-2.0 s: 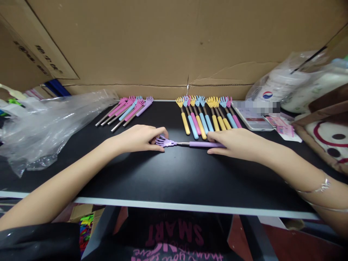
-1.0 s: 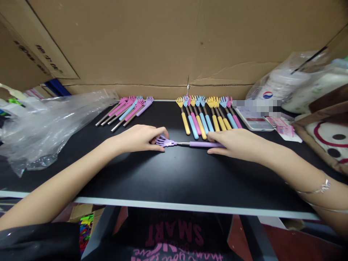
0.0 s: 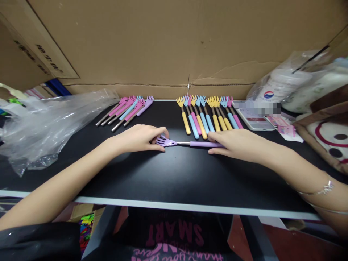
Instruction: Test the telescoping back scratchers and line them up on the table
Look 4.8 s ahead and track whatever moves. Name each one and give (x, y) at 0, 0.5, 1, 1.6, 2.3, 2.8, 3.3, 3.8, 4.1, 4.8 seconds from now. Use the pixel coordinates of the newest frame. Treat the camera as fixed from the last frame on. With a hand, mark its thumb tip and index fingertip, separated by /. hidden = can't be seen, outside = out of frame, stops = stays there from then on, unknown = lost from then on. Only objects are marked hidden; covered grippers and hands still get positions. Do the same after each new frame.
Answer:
purple telescoping back scratcher: (191, 144) (192, 144) (191, 144) (191, 144) (191, 144) (191, 144) (191, 144) (191, 143) (189, 134) (193, 131)
right hand: (209, 151)/(212, 144) (208, 151)/(211, 144) (208, 151)/(211, 144) (208, 151)/(212, 144) (209, 149)/(213, 144) (209, 147)/(211, 143) (209, 147)/(207, 141) (209, 146)/(211, 141) (210, 136)/(217, 135) (206, 134)/(206, 129)

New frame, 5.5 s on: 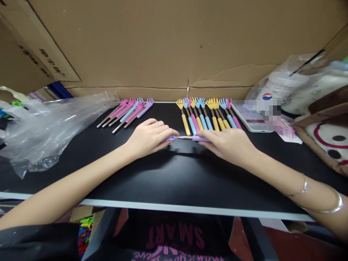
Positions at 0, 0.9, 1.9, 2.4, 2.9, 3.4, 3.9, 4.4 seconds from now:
purple telescoping back scratcher: (189, 138) (189, 141) (189, 141) (188, 139) (189, 133) (195, 127) (190, 142) (192, 121)
left hand: (173, 139)/(175, 135) (175, 142)/(175, 137) (175, 143)/(176, 138) (173, 140)/(175, 135) (168, 135)/(166, 135) (160, 128)/(159, 125) (177, 142)/(175, 138) (159, 122)/(157, 119)
right hand: (198, 142)/(202, 135) (198, 143)/(203, 139) (198, 142)/(201, 137) (198, 144)/(204, 137) (208, 135)/(210, 135) (228, 131)/(230, 134) (202, 144)/(203, 139) (224, 125)/(223, 125)

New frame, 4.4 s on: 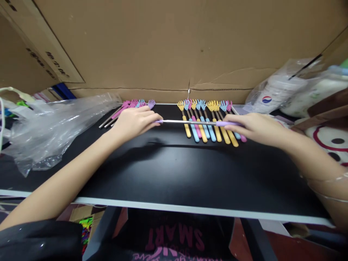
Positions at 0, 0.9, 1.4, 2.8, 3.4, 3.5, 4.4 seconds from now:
purple telescoping back scratcher: (193, 123) (191, 141) (190, 117) (188, 136) (187, 126) (187, 126) (191, 126)
left hand: (160, 123)/(158, 121) (177, 144)/(175, 139) (157, 120)/(155, 118) (171, 138)/(169, 133) (155, 126)/(154, 124) (157, 127)/(155, 124) (160, 129)/(158, 125)
right hand: (224, 127)/(223, 127) (202, 145)/(208, 140) (226, 122)/(230, 119) (208, 142)/(210, 138) (220, 130)/(223, 128) (217, 131)/(222, 130) (224, 131)/(224, 133)

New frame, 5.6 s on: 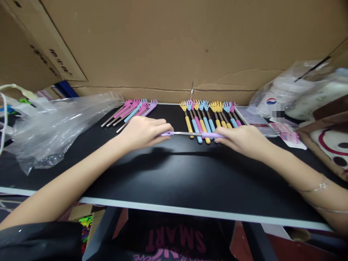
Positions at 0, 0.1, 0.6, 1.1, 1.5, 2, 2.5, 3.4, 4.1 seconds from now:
purple telescoping back scratcher: (192, 134) (192, 128) (193, 124) (192, 143) (194, 133) (192, 127) (191, 146) (192, 127) (193, 143)
left hand: (171, 136)/(168, 131) (163, 129)/(161, 125) (159, 127)/(158, 122) (177, 144)/(177, 140) (165, 135)/(165, 131) (159, 130)/(159, 126) (178, 149)/(177, 144) (158, 128)/(159, 127) (178, 145)/(178, 140)
right hand: (216, 139)/(219, 137) (222, 133)/(224, 133) (228, 128)/(234, 129) (208, 149)/(211, 142) (223, 140)/(226, 144) (227, 130)/(226, 130) (204, 152)/(206, 147) (225, 132)/(225, 129) (209, 148)/(209, 140)

